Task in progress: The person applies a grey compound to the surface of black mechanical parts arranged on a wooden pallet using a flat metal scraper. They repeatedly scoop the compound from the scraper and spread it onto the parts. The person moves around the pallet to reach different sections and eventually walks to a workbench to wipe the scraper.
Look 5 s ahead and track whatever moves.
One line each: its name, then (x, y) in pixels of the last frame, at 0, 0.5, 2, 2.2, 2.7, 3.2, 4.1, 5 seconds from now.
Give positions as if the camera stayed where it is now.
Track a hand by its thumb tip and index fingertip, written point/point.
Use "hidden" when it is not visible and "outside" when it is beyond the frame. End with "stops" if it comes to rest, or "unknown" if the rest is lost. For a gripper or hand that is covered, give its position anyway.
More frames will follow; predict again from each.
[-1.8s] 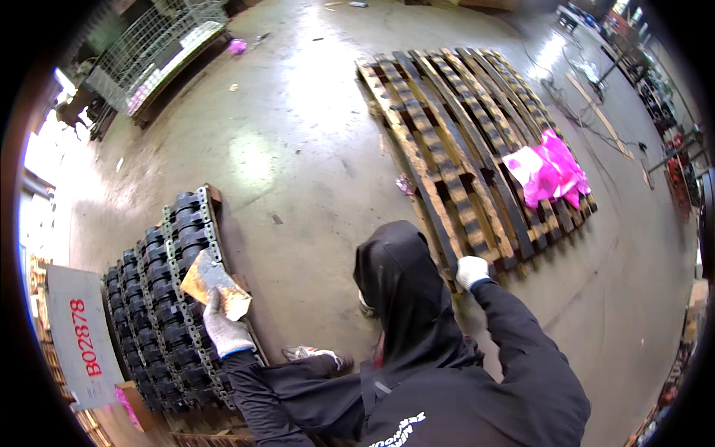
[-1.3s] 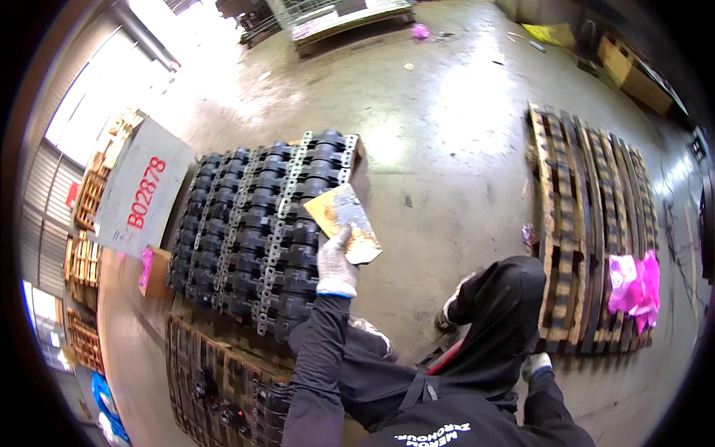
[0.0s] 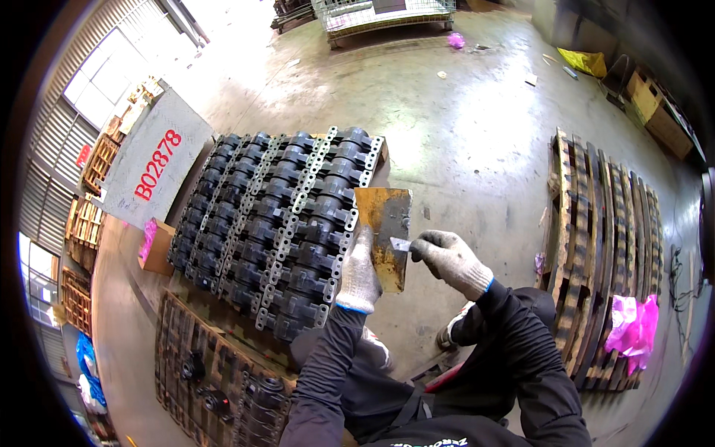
flat board smeared with grey compound: (384, 235) (408, 246) (373, 196) (394, 120) (443, 21) outside (614, 21) hidden
narrow metal scraper: (407, 246) (496, 182) (563, 218) (606, 186) (631, 186) (609, 182) (630, 127) hidden
left hand: (367, 229)/(383, 227) (388, 239)/(399, 244) (342, 176)/(358, 205) (372, 91)/(386, 136) (427, 1)/(431, 30) outside/(531, 1) (611, 15)/(612, 21) unknown
right hand: (416, 244)/(416, 259) (505, 185)/(495, 194) (565, 226)/(560, 224) (607, 206)/(601, 201) (633, 186)/(626, 194) (613, 181)/(607, 188) (632, 126)/(625, 127) unknown

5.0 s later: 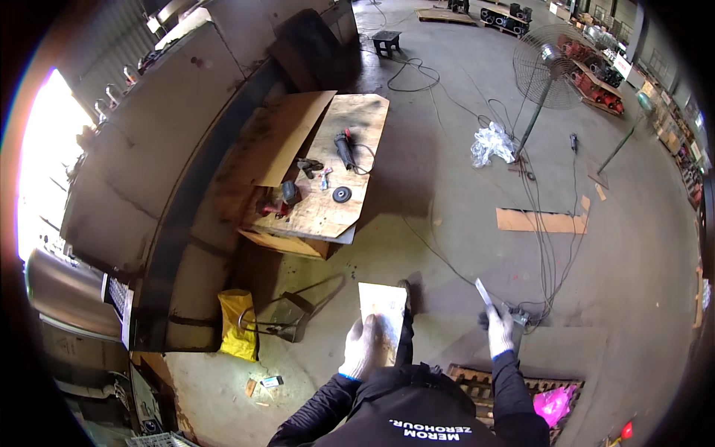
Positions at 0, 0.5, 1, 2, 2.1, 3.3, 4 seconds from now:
flat board smeared with grey compound: (383, 321) (419, 170) (424, 95) (410, 38) (409, 38) (381, 10) (367, 8)
narrow metal scraper: (485, 296) (484, 187) (443, 91) (417, 44) (416, 42) (388, 15) hidden
left hand: (375, 318)/(381, 319) (412, 171)/(412, 182) (423, 96)/(417, 104) (414, 41)/(407, 46) (411, 40)/(405, 46) (385, 12)/(381, 15) (366, 7)/(363, 12)
right hand: (493, 308)/(488, 310) (491, 195)/(486, 201) (447, 93)/(446, 97) (420, 43)/(420, 48) (418, 41)/(418, 46) (389, 13)/(388, 17) (374, 12)/(373, 14)

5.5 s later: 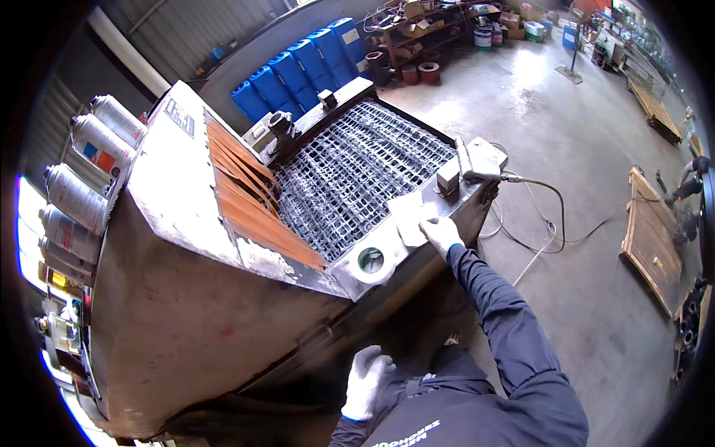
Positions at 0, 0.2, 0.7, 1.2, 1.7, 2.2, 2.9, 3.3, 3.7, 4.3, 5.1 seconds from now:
left hand: (383, 360)/(378, 349) (394, 341)/(390, 330) (429, 263)/(434, 265) (452, 265)/(463, 268) (468, 248)/(473, 257) (453, 239)/(455, 250) (457, 270)/(464, 270) (426, 229)/(430, 230) (461, 242)/(468, 232) (448, 247)/(452, 229) (449, 279)/(463, 267)
right hand: (421, 224)/(425, 229) (430, 221)/(439, 222) (457, 264)/(442, 255) (484, 279)/(470, 266) (481, 290)/(471, 267) (463, 291)/(460, 266) (466, 275)/(454, 266) (437, 246)/(424, 235) (470, 231)/(455, 232) (458, 229)/(436, 231) (470, 253)/(466, 246)

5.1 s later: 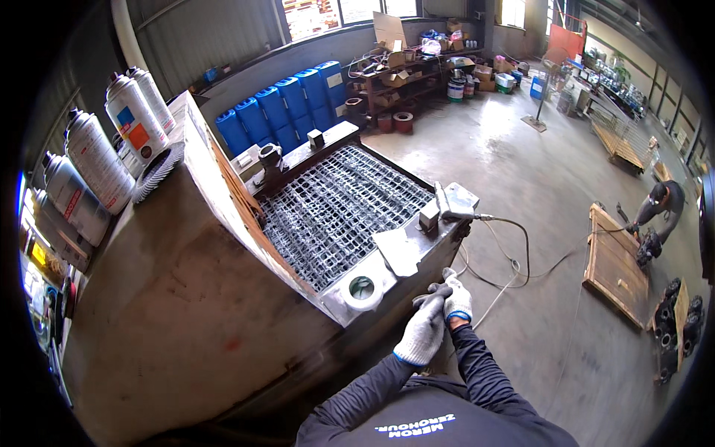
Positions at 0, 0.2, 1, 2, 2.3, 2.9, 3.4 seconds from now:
left hand: (434, 299)/(445, 289) (428, 299)/(439, 292) (420, 295)/(431, 291) (446, 302)/(453, 288) (432, 290)/(437, 287) (425, 280)/(430, 283) (391, 299)/(397, 284)
right hand: (445, 281)/(440, 277) (448, 279)/(430, 280) (432, 281)/(419, 286) (461, 272)/(453, 279) (443, 298)/(430, 284) (461, 316)/(464, 299) (412, 341)/(409, 317)

